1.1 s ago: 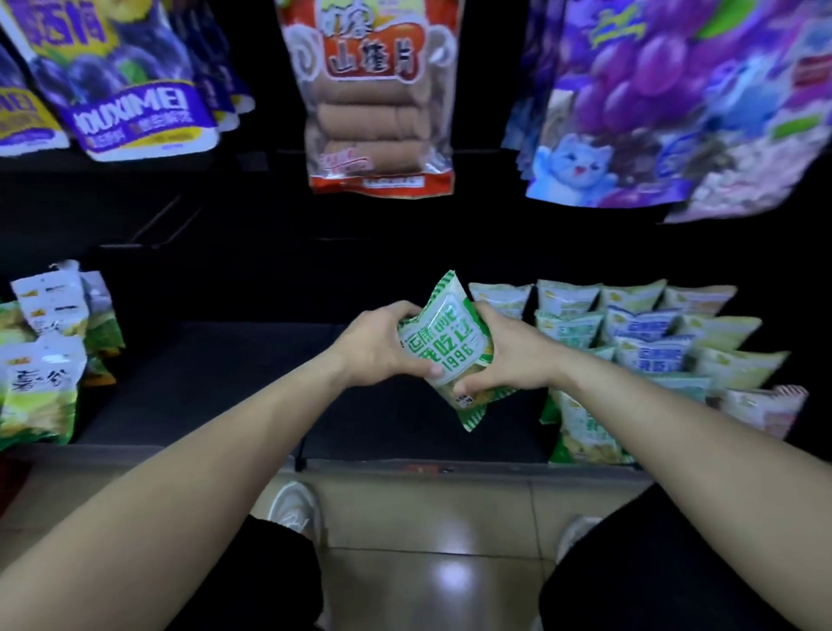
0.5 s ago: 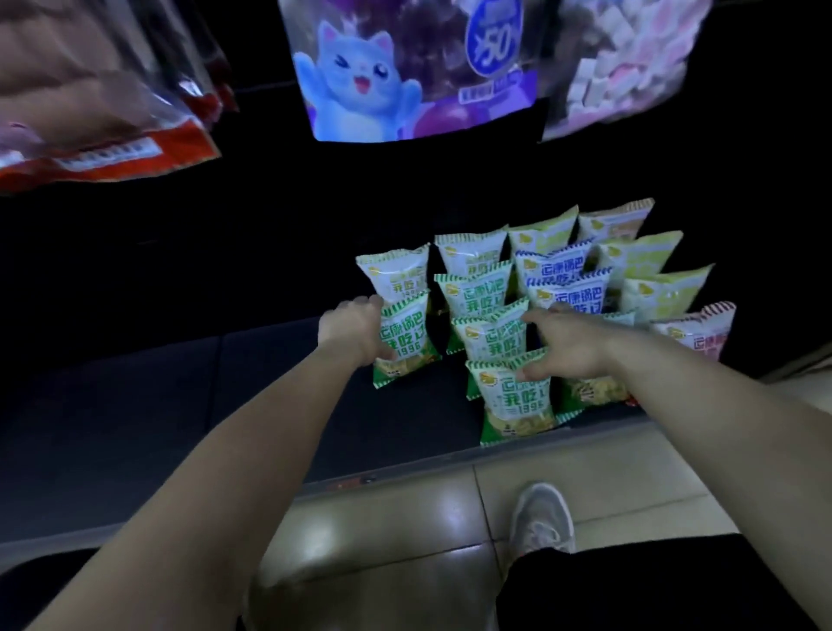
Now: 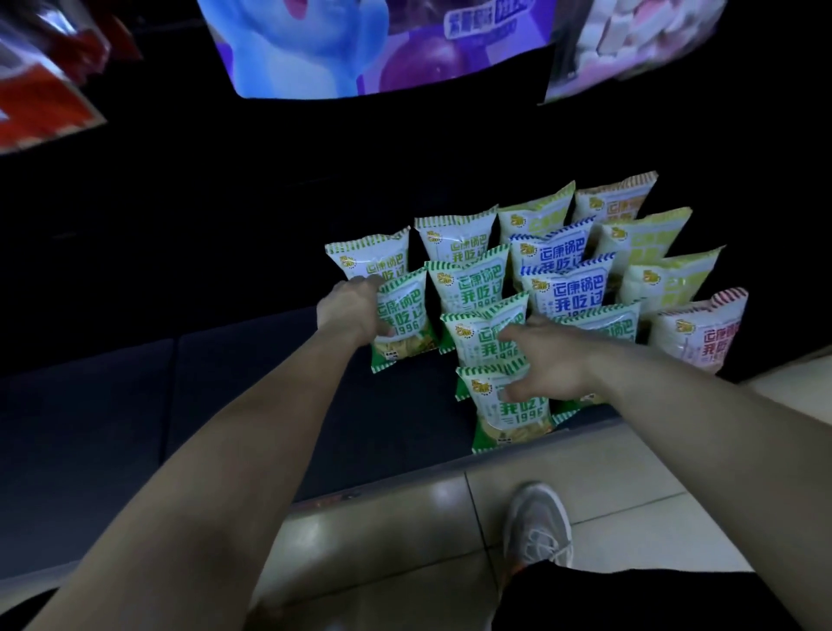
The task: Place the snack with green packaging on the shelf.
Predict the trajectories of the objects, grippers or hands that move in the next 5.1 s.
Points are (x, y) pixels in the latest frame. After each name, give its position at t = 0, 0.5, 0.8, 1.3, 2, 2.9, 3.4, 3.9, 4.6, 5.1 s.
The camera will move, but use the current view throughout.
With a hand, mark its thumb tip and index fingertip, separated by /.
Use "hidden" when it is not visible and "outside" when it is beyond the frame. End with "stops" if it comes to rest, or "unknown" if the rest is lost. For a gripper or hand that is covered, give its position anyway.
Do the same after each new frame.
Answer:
green and white snack bag: (399, 319) (402, 318) (380, 313) stops
green and white snack bag: (508, 403) (508, 403) (508, 403) (511, 399) (522, 390) (523, 384) (516, 387) (517, 382) (523, 377) (532, 385)
green and white snack bag: (601, 341) (601, 341) (601, 341) (601, 341) (601, 341) (601, 341) (600, 371) (612, 361) (603, 362) (604, 357)
left hand: (392, 332)/(377, 281) (404, 327)/(385, 270) (489, 368)/(463, 303) (533, 429)/(510, 348) (543, 411)/(523, 340) (543, 408)/(523, 334) (532, 408)/(518, 334) (533, 404)/(518, 332) (538, 400)/(524, 328) (551, 414)/(532, 327)
right hand: (498, 394)/(495, 326) (523, 389)/(522, 321) (611, 371)/(609, 298) (664, 395)/(611, 291) (700, 379)/(666, 299) (695, 387)/(701, 292) (618, 380)/(575, 301) (647, 372)/(621, 325) (602, 373)/(589, 311) (593, 388)/(599, 307)

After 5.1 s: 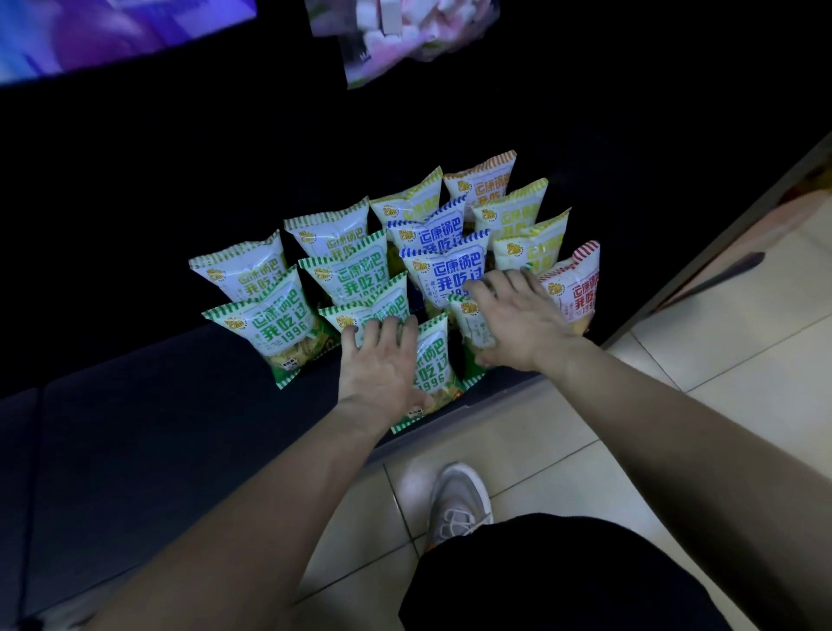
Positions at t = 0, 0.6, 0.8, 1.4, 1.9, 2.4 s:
left hand: (437, 393)/(408, 312) (397, 334)/(362, 282) (378, 309)/(355, 267) (391, 316)/(371, 278) (392, 307)/(373, 276) (378, 305)/(350, 267)
right hand: (474, 362)/(468, 283) (454, 307)/(467, 249) (444, 273)/(442, 230) (446, 274)/(430, 250) (442, 285)/(428, 258) (443, 277)/(444, 230)

